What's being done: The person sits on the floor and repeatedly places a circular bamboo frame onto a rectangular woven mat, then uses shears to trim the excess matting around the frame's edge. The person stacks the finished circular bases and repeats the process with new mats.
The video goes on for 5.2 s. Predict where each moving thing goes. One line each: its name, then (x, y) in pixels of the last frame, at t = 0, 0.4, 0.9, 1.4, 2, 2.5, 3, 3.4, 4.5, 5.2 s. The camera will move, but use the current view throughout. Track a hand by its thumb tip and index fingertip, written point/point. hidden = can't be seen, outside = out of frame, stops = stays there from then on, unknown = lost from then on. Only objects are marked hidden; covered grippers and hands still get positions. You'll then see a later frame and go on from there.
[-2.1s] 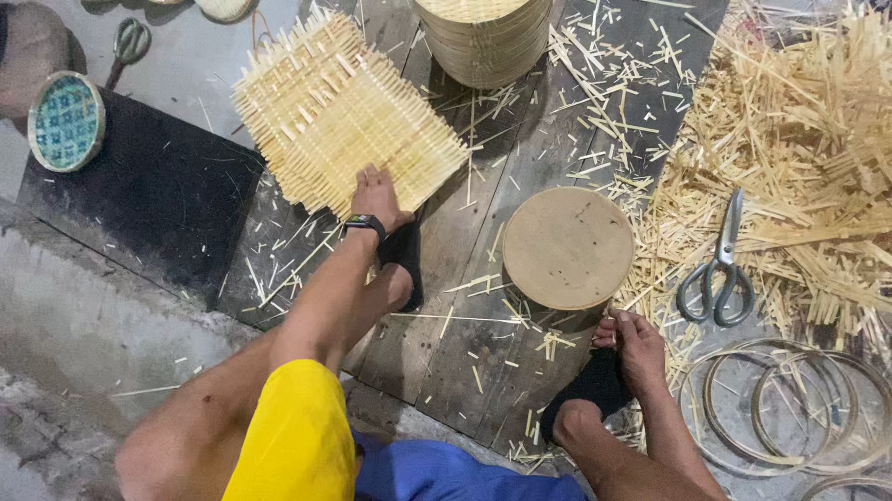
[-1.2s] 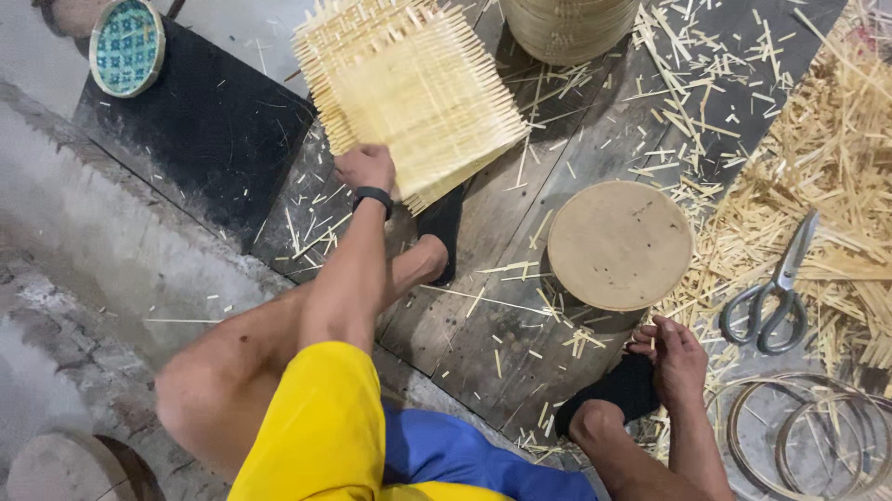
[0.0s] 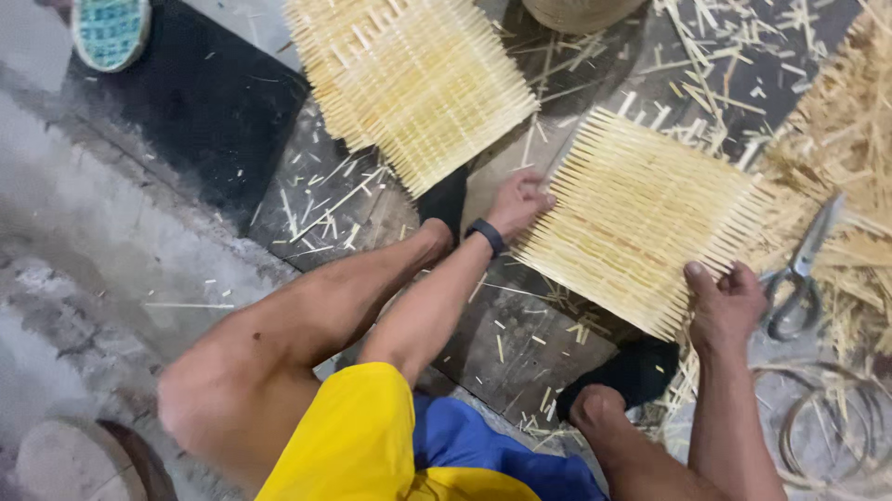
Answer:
thin bamboo hoop: (804, 420) (804, 420) (804, 420) (804, 420) (804, 420) (879, 434) (759, 392) (708, 339) (624, 228) (628, 238)
left hand: (556, 198)/(541, 180) (548, 201)/(548, 188) (558, 203)/(549, 193) (573, 281)/(563, 284) (565, 280)/(559, 281) (648, 373)/(644, 373) (686, 199)/(690, 235) (643, 181)/(618, 214) (558, 196)/(551, 185) (560, 204)/(554, 194)
right hand: (689, 268)/(705, 256) (677, 264)/(694, 250) (672, 264)/(681, 262) (674, 267)/(686, 261) (758, 344)/(779, 346) outside outside outside/(889, 362) (695, 257)/(709, 253) (702, 264)/(713, 261)

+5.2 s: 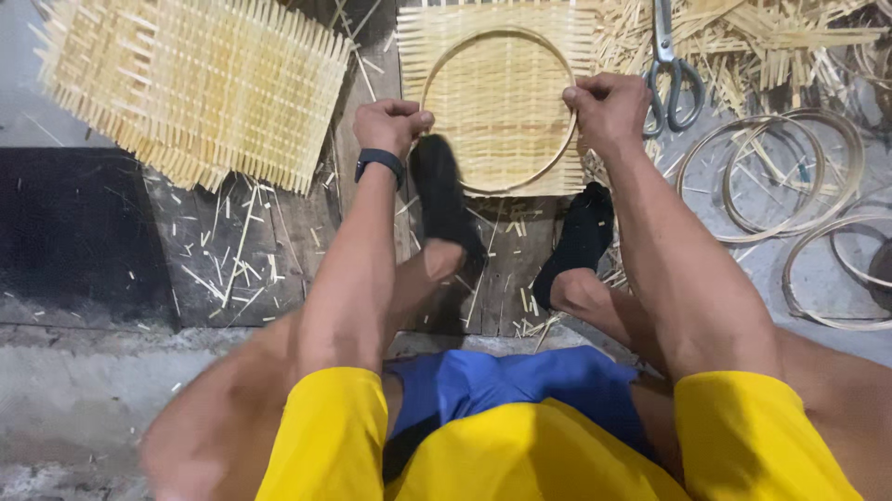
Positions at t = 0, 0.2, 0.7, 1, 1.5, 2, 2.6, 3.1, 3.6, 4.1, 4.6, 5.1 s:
woven bamboo mat: (495, 103) (495, 103) (495, 103) (504, 85) (510, 88) (511, 94) (512, 92) (504, 94) (508, 100) (496, 111) (488, 118) (486, 124)
thin bamboo hoop: (498, 110) (495, 114) (497, 117) (505, 118) (508, 116) (508, 120) (506, 119) (500, 121) (504, 121) (496, 115) (487, 122) (485, 125)
left hand: (424, 116)/(415, 110) (427, 122)/(416, 116) (431, 126)/(420, 119) (489, 54)/(478, 26) (492, 42)/(490, 29) (495, 40)/(491, 29) (491, 42)/(487, 32) (485, 40)/(484, 35) (487, 36)/(483, 37) (498, 23)/(496, 31) (489, 34)/(466, 57) (481, 33)/(459, 31)
right hand: (569, 93)/(577, 85) (564, 99)/(573, 92) (567, 103)/(577, 94) (477, 207)/(481, 104) (473, 201)/(468, 126) (481, 204)/(470, 127) (482, 194)/(477, 115) (496, 199)/(478, 124) (462, 198)/(469, 130) (523, 42)/(528, 20) (539, 37)/(536, 69) (509, 9)/(502, 35)

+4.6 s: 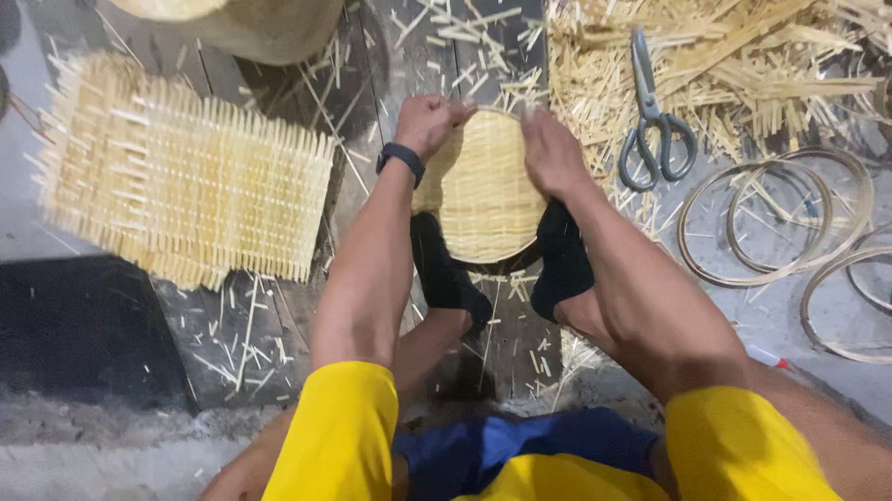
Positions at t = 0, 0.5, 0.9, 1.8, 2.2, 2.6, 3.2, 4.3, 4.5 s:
woven bamboo mat: (482, 185) (481, 193) (480, 201) (514, 165) (480, 196) (478, 193) (487, 183) (505, 194) (504, 192)
round wooden mold: hidden hidden hidden (514, 191) (479, 203) (482, 199) (490, 187) (512, 199) (510, 198)
large metal shears: (651, 114) (651, 114) (651, 114) (651, 114) (661, 128) (644, 159) (612, 186) (582, 147) (600, 152)
thin bamboo hoop: (482, 185) (481, 190) (479, 194) (515, 171) (481, 201) (479, 198) (488, 186) (506, 196) (505, 196)
left hand: (475, 105)/(455, 127) (468, 104)/(445, 101) (419, 163)/(415, 167) (476, 182)/(470, 147) (443, 242)/(439, 221) (511, 214)/(479, 150) (504, 220)/(512, 167) (535, 227)/(524, 159) (530, 237)/(534, 170)
right hand: (525, 107)/(527, 132) (490, 92)/(487, 109) (419, 131)/(466, 140) (769, 228)/(783, 205) (641, 188)/(659, 171) (631, 199)/(642, 183) (599, 209)/(623, 179) (595, 168)/(616, 147) (614, 163)/(635, 145)

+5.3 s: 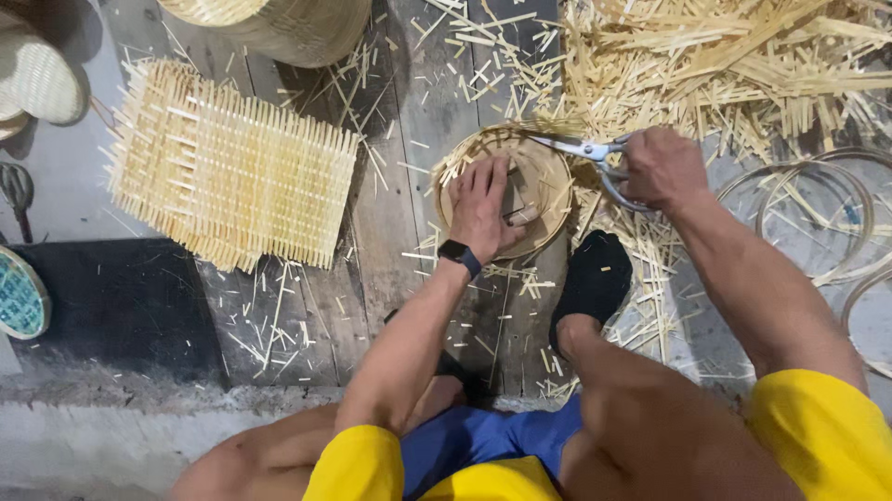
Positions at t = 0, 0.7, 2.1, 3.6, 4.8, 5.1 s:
woven bamboo mat: (505, 192) (510, 201) (510, 206) (504, 204) (512, 213) (520, 213)
round wooden mold: (507, 195) (510, 205) (511, 209) (505, 207) (513, 216) (520, 216)
large metal shears: (599, 152) (581, 153) (584, 158) (603, 147) (716, 53) (703, 104)
thin bamboo hoop: (505, 192) (510, 202) (510, 206) (504, 204) (512, 213) (520, 213)
pile of bamboo scraps: (718, 70) (718, 70) (718, 70) (718, 70) (805, 72) (775, 81)
left hand: (521, 231)/(506, 156) (512, 249)/(533, 173) (536, 243)/(531, 188) (532, 242)/(522, 165) (511, 193)/(491, 183) (492, 173)/(472, 162)
right hand: (617, 167)/(641, 156) (604, 176)/(623, 145) (610, 169)/(622, 155) (614, 168)/(634, 159) (703, 82)/(717, 86) (670, 170)/(696, 145)

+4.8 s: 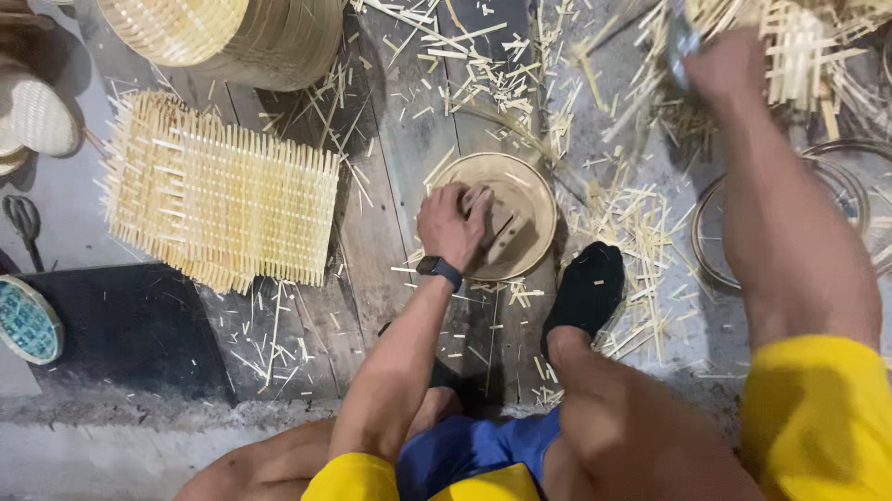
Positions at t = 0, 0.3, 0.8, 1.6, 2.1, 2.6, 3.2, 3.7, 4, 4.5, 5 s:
woven bamboo mat: (491, 216) (499, 215) (505, 226) (505, 218) (508, 200) (489, 172) (507, 181) (449, 180) (473, 171) (510, 133) outside
round wooden mold: (492, 218) (499, 218) (503, 229) (505, 221) (507, 202) (504, 191) (528, 210) (650, 149) (655, 159) stops
large metal shears: (680, 42) (649, 107) (561, 132) stops
thin bamboo hoop: (491, 216) (499, 215) (505, 226) (505, 218) (508, 200) (489, 172) (507, 181) (449, 180) (473, 171) (510, 133) outside
pile of bamboo scraps: (787, 49) (733, 71) stops
left hand: (488, 196)/(468, 186) (468, 177)/(448, 166) (498, 169)/(495, 159) (449, 203)/(440, 201) (479, 249)/(486, 246) (449, 240)/(442, 217) (481, 182)/(485, 174) (422, 235)/(434, 231) (436, 257)/(438, 225) (485, 211)/(501, 191) (236, 21)/outside
right hand: (687, 63)/(704, 66) (654, 159)/(680, 132) (549, 199)/(557, 194) (559, 218)/(558, 223) (553, 229)/(551, 236) (539, 219)/(555, 196) (513, 235)/(542, 184) (617, 181)/(688, 118) (622, 187)/(688, 121) (620, 186)/(694, 119) (614, 189)/(685, 124)

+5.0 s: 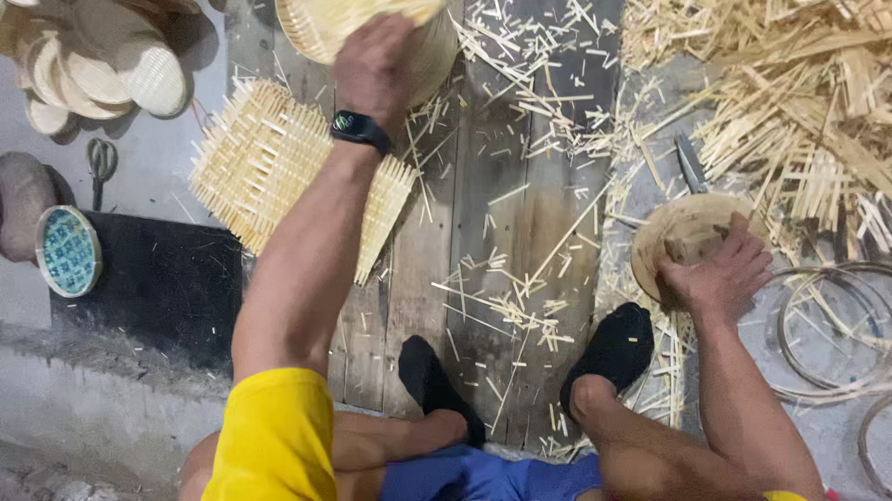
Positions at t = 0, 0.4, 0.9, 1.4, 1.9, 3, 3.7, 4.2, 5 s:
woven bamboo mat: (355, 17) (334, 0) (338, 5) outside stops
woven bamboo mat: (341, 195) (341, 195) (341, 195) (341, 195) (316, 187) (541, 217) (544, 210) stops
round wooden mold: (697, 248) (693, 248) (695, 251) (548, 231) (536, 227) hidden hidden hidden hidden
thin bamboo hoop: (355, 17) (334, 0) (338, 5) outside stops
thin bamboo hoop: (829, 334) (829, 334) (829, 334) (829, 334) (829, 334) (829, 334) (829, 334) (821, 314) (663, 270)
left hand: (394, 42)/(409, 26) (354, 56)/(369, 54) (361, 55)/(366, 36) (493, 208)/(489, 192) (373, 233)/(352, 199) (473, 233)/(464, 222) (450, 223)/(418, 203) (421, 213)/(396, 192) (533, 216)/(564, 239)
right hand: (659, 262)/(737, 219) (659, 264)/(731, 217) (667, 261)/(750, 215) (597, 238)/(585, 233) (615, 265)/(600, 270) (591, 239)/(602, 227) (820, 326)/(874, 325) (768, 358)/(772, 351) (853, 238)/(776, 238)

